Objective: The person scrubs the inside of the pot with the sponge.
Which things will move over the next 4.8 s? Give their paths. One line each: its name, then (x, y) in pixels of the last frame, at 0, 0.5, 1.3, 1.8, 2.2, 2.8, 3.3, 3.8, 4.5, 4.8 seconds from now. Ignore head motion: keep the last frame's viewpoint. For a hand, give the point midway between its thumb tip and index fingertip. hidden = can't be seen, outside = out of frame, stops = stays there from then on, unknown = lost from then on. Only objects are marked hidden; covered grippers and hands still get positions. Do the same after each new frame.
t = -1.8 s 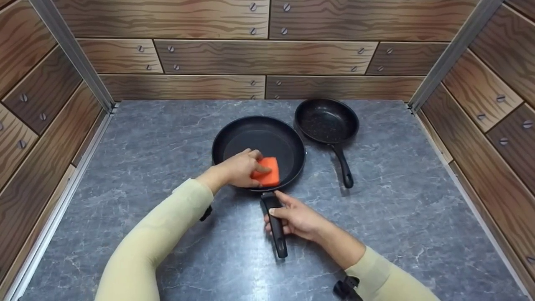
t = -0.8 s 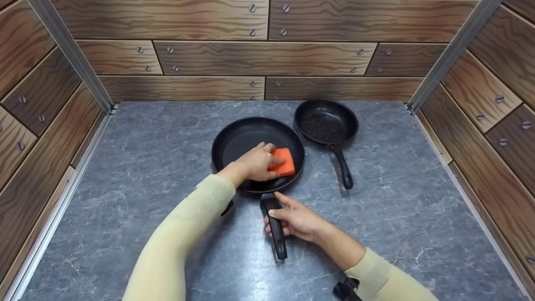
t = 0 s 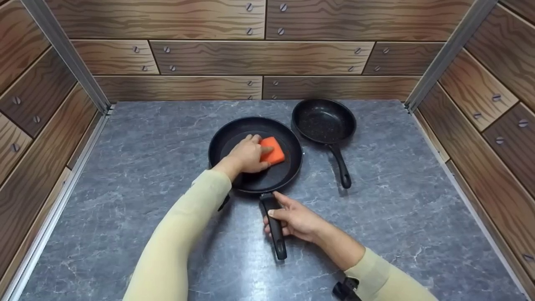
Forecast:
orange sponge: (270, 151) (257, 149) (240, 148) (220, 155) (190, 171) (175, 190) (173, 194) stops
left hand: (280, 160) (267, 158) (251, 155) (232, 160) (205, 175) (191, 193) (187, 197) (187, 196) (235, 189) (250, 198)
right hand: (280, 204) (279, 204) (280, 204) (279, 203) (280, 203) (280, 204) (279, 204) (279, 204) (305, 189) (307, 184)

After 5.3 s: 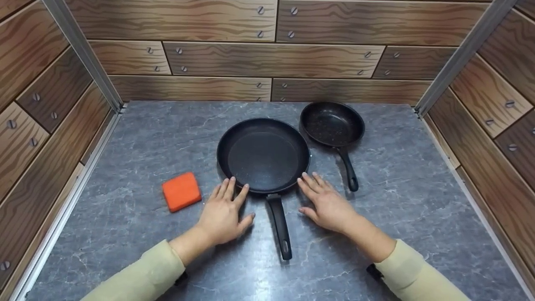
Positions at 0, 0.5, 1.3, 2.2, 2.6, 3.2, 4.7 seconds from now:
large black frying pan: (263, 156) (258, 153) (234, 140) (216, 131) (212, 127) stops
left hand: (259, 202) (255, 198) (224, 179) unknown
right hand: (305, 197) (302, 194) (273, 179) (253, 166) (250, 162) (256, 157) (357, 144)

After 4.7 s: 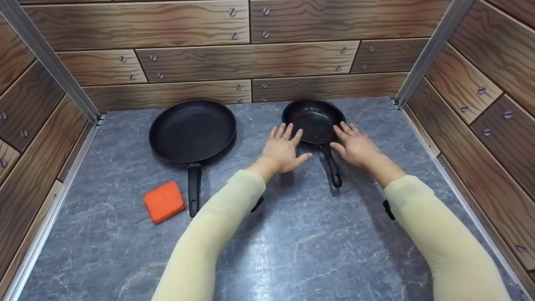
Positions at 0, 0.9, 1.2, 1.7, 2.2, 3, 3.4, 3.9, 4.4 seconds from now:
small black speckled frying pan: (313, 122) (314, 122) (312, 123) (303, 128) (293, 134) (282, 147) (277, 153) (272, 160) (271, 162)

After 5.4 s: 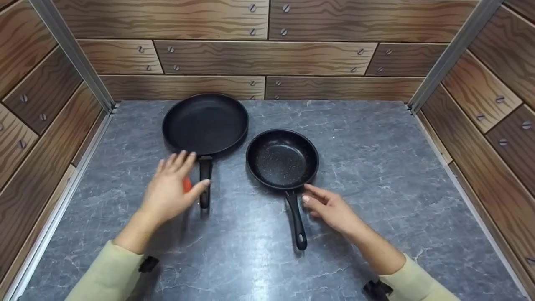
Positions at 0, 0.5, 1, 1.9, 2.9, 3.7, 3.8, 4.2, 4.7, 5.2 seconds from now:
orange sponge: (186, 186) (176, 191) (175, 191) (174, 188) (228, 153) (268, 157) (269, 159) (270, 168) (272, 171) (274, 172)
left hand: (212, 170) (188, 184) (189, 191) (187, 190) (238, 162) (278, 165) (279, 167) (278, 177) (277, 180) (281, 181)
right hand: (312, 194) (305, 199) (303, 200) stops

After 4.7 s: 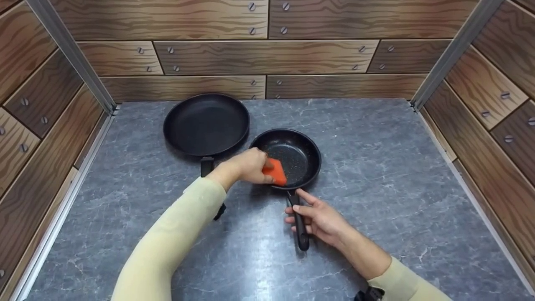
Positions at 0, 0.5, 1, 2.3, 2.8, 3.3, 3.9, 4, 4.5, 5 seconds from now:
orange sponge: (273, 171) (275, 173) (280, 176) (299, 176) (304, 173) (307, 169) (310, 164) (310, 163) (310, 158) (308, 156)
left hand: (279, 180) (283, 181) (288, 182) (306, 181) (311, 178) (314, 173) (317, 167) (318, 166) stops

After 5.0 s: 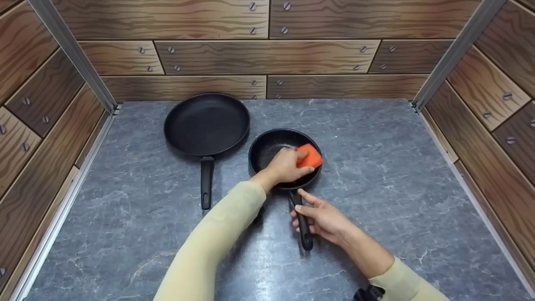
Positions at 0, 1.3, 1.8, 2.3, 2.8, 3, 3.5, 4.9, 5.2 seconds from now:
orange sponge: (308, 156) (305, 150) (301, 148) (295, 143) (288, 140) (286, 140) (280, 139) (272, 142) (271, 142)
left hand: (318, 163) (312, 158) (308, 155) (302, 150) (297, 147) (294, 147) (288, 146) (278, 151) (278, 151)

